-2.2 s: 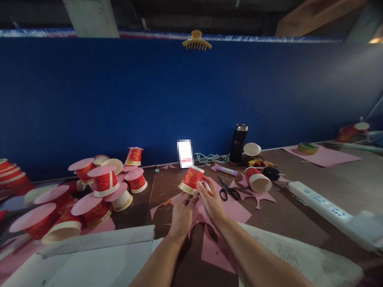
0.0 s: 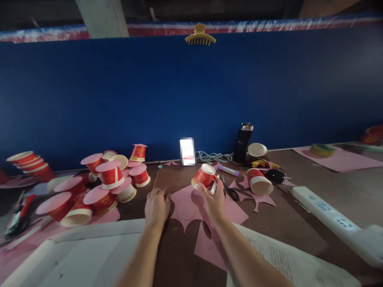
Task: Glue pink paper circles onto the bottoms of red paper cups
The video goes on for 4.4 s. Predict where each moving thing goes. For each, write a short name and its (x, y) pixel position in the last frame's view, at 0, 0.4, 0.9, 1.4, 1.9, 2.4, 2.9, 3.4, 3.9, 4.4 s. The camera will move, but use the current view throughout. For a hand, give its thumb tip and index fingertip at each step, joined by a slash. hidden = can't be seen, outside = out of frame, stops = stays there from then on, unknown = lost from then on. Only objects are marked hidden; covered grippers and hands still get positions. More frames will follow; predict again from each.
red paper cup: (204, 177) (197, 181) (188, 192) stops
white pen with orange tip: (215, 186) (209, 186) (206, 186) (210, 189) (203, 189) (202, 188) (191, 181) (166, 183) stops
left hand: (169, 193)/(170, 188) (169, 196)/(168, 195) (171, 189)/(172, 187) (181, 192)/(184, 187) (185, 195)/(188, 190) (187, 197)/(188, 195) (180, 193)/(180, 191) (164, 192)/(161, 183) (183, 199)/(178, 191) (182, 200)/(179, 200)

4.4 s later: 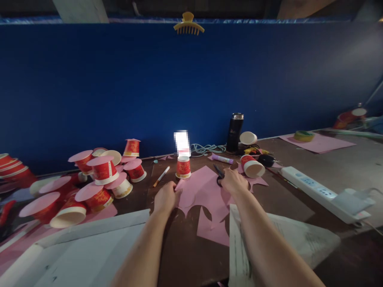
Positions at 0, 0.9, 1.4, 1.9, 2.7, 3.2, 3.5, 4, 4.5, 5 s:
red paper cup: (183, 167) (187, 162) (190, 160) (193, 159) stops
pink paper sheet with scalloped edge: (202, 190) (201, 184) (178, 154) (159, 150) (172, 147) (170, 145) (169, 145) (172, 149) (171, 153) (173, 153)
black-handled scissors: (220, 175) (217, 159) (212, 159) (192, 171) (189, 175) (189, 174) stops
left hand: (180, 189)/(177, 190) (181, 183)/(181, 183) (166, 172)/(164, 167) (157, 171)/(154, 168) (164, 170)/(161, 166) stops
right hand: (221, 180)/(224, 174) (215, 160)/(215, 158) (205, 165)/(204, 162) (189, 179)/(190, 176) (186, 184)/(185, 182) stops

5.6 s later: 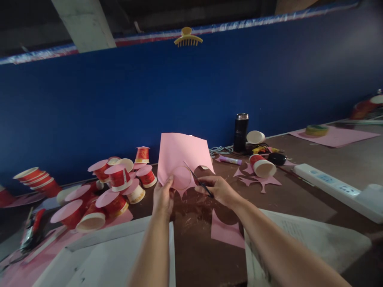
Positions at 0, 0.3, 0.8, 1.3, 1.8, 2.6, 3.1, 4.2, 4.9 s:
pink paper sheet with scalloped edge: (183, 158) (182, 159) (189, 156) (188, 156) (188, 158) (195, 152) (189, 157) (191, 170) (194, 167)
left hand: (174, 176)/(169, 169) (174, 175)/(170, 170) (175, 176)/(172, 171) (173, 176)/(169, 170) (171, 176)/(167, 169) (176, 175)/(186, 187) (178, 175)/(180, 178) (180, 177)/(178, 178) (178, 177)/(175, 180)

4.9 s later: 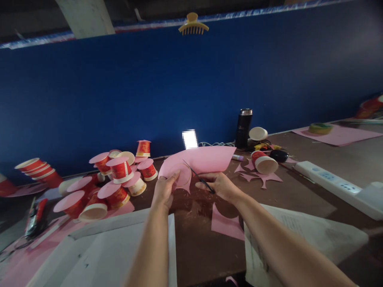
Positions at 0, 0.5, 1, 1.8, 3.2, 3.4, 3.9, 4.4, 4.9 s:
pink paper sheet with scalloped edge: (196, 161) (196, 164) (195, 165) (186, 166) (196, 160) (194, 156) (198, 157) (199, 158) (201, 159)
right hand: (196, 185)/(194, 182) (196, 185)/(193, 181) (197, 186)/(195, 186) (196, 187)/(193, 188) (197, 187)/(202, 191) (197, 188)/(199, 191) (197, 187)/(197, 189) (198, 186)/(200, 191) (198, 187)/(200, 191)

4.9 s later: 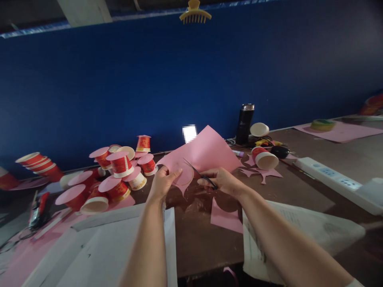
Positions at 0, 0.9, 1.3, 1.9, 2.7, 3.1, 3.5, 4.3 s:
left hand: (182, 170)/(179, 167) (177, 162)/(180, 165) (191, 167)/(188, 169) (193, 168)/(191, 169) (189, 167)/(186, 164) (185, 165)/(184, 164) stops
right hand: (198, 181)/(200, 185) (198, 173)/(195, 171) (197, 175)/(194, 171) (198, 173)/(196, 173) (199, 174)/(195, 170) (198, 178)/(193, 173) stops

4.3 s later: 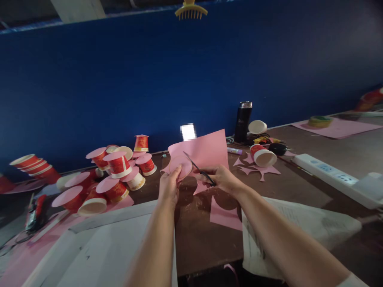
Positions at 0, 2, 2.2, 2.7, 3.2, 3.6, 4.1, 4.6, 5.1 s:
pink paper sheet with scalloped edge: (200, 153) (200, 159) (201, 159) (200, 161) (199, 161) (199, 161) (195, 157) (192, 159) (192, 159)
left hand: (182, 164)/(179, 162) (183, 166)/(181, 164) (183, 166)/(183, 165) (183, 166)/(183, 165) (183, 166)/(183, 165) (181, 165)/(180, 166) (189, 166)/(190, 167) (191, 166)/(189, 173) (189, 167)/(187, 172)

